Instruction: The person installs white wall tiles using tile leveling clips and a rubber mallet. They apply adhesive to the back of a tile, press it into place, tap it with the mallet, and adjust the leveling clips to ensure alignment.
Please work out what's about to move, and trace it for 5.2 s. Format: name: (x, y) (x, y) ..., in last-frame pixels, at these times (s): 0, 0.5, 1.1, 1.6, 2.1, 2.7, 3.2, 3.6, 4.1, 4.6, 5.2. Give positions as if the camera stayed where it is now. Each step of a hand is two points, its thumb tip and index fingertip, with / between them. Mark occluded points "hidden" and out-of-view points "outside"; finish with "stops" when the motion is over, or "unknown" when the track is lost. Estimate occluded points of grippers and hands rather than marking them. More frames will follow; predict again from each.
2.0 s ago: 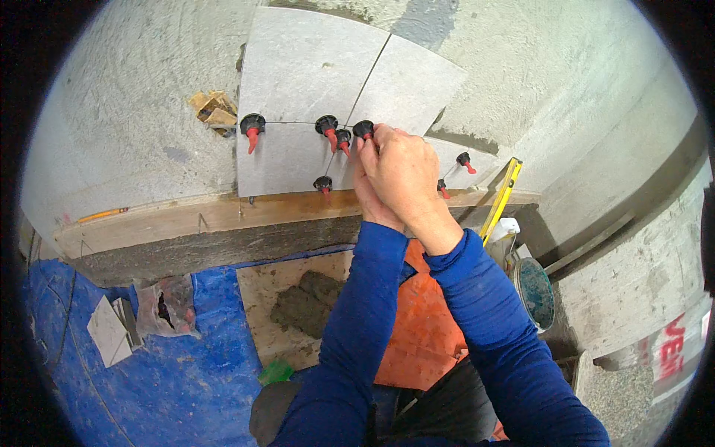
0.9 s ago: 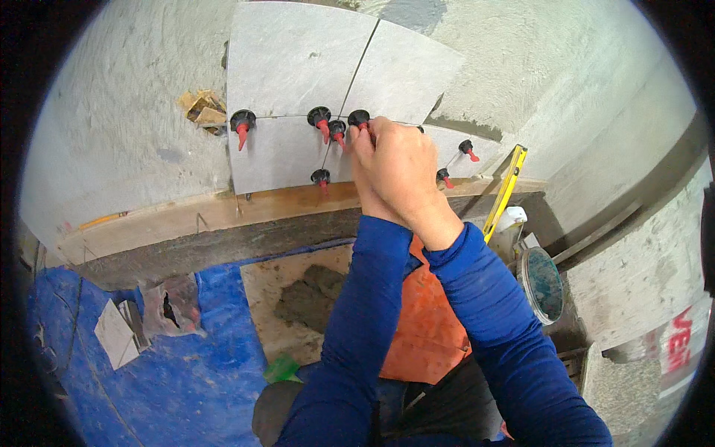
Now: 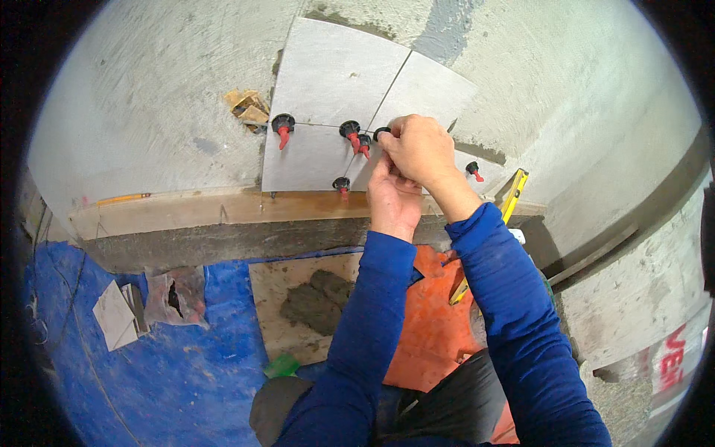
black and red tile leveling clip: hidden hidden hidden hidden hidden hidden hidden hidden hidden (167, 296) (303, 266)
left hand: (382, 149)/(398, 139) (382, 149)/(398, 145) (380, 149)/(398, 138) (372, 184)/(392, 187) (415, 250)/(405, 257) (337, 293)/(332, 288) (320, 297)/(318, 292) (316, 297)/(314, 291) (200, 316)/(194, 317) (172, 298)/(169, 293) (296, 281)/(289, 264)
right hand: (385, 138)/(395, 139) (386, 132)/(394, 137) (386, 134)/(394, 141) (447, 155)/(450, 149) (478, 154)/(479, 140) (436, 151)/(441, 132) (429, 145)/(430, 132) (428, 146)/(430, 132) (484, 146)/(484, 138) (498, 178)/(502, 182) (372, 268)/(376, 247)

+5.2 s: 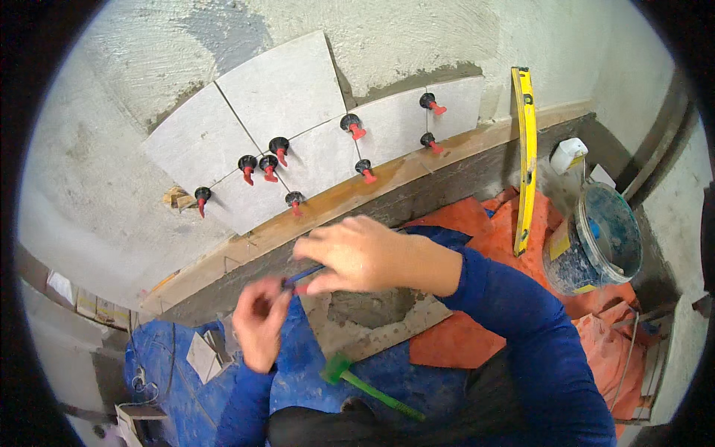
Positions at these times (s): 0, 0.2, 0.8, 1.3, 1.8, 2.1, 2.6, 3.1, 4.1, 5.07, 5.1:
black and red tile leveling clip: (287, 285) (314, 179) (335, 162) (351, 149) (341, 130) (346, 128) (346, 130) (342, 128) stops
left hand: (283, 300)/(274, 288) (316, 178)/(305, 172) (333, 179)/(345, 171) (339, 161)/(362, 157) (342, 145)/(360, 136) (344, 142)/(360, 132) (348, 144)/(364, 134) (337, 140)/(352, 133) (334, 127)/(349, 123) (339, 135)/(352, 125) (337, 136)/(350, 125)
right hand: (312, 279)/(315, 256) (334, 190)/(341, 181) (357, 169)/(356, 158) (363, 159)/(365, 152) (352, 137)/(354, 132) (355, 144)/(356, 139) (350, 151)/(351, 147) (347, 155)/(337, 145) (343, 132)/(357, 132) stops

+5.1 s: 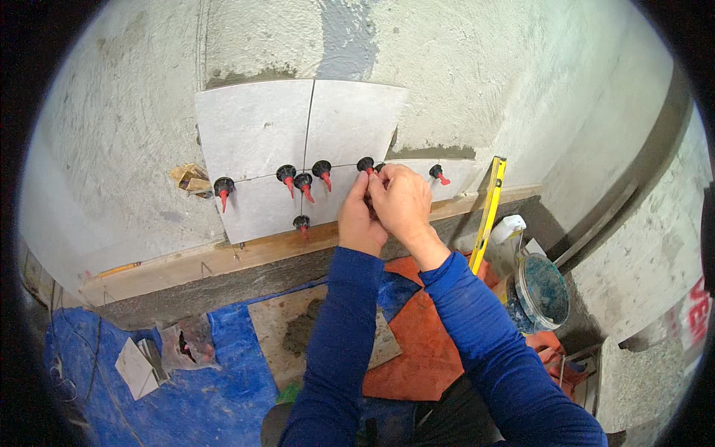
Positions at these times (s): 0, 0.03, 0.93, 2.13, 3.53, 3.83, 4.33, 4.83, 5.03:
black and red tile leveling clip: (365, 167) (365, 167) (364, 163) (348, 163) (362, 161) stops
left hand: (360, 172)/(374, 168) (359, 173)/(373, 168) (356, 165)/(368, 167) (334, 158)/(342, 164) (349, 166)/(360, 159) (348, 166)/(358, 157) (317, 128)/(324, 112) (196, 163)/(187, 150) (194, 166)/(182, 154)
right hand: (373, 175)/(382, 181) (372, 176)/(382, 181) (371, 171)/(378, 177) (358, 184)/(362, 190) (359, 183)/(365, 190) (362, 184)/(366, 191) (389, 164)/(388, 154) (382, 161)/(379, 150) (381, 160)/(379, 150)

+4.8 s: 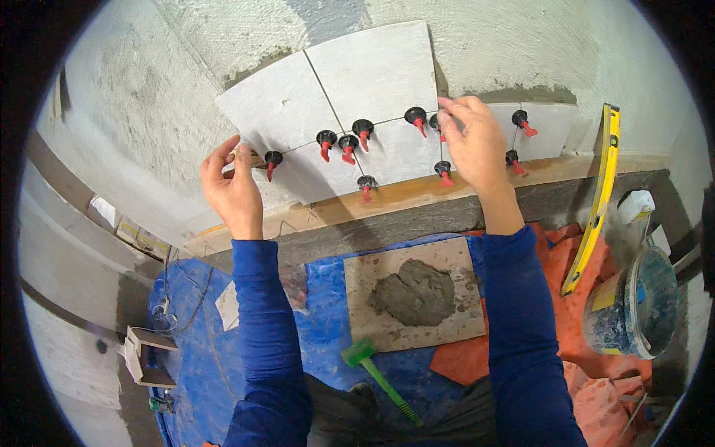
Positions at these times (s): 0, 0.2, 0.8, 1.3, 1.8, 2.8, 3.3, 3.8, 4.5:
left hand: (243, 148)/(236, 139) (245, 150)/(236, 142) (253, 153)/(245, 144) (242, 150)/(237, 144) (240, 151)/(237, 143) (339, 65)/(282, 45) (339, 64)/(291, 41) (337, 64)/(292, 40) (339, 63)/(296, 36)
right hand: (443, 115)/(441, 103) (442, 114)/(441, 102) (441, 111)/(442, 103) (435, 105)/(442, 97) (436, 104)/(443, 96) (432, 107)/(439, 101) (432, 108)/(440, 103) (432, 114)/(436, 103) (360, 143)/(378, 148)

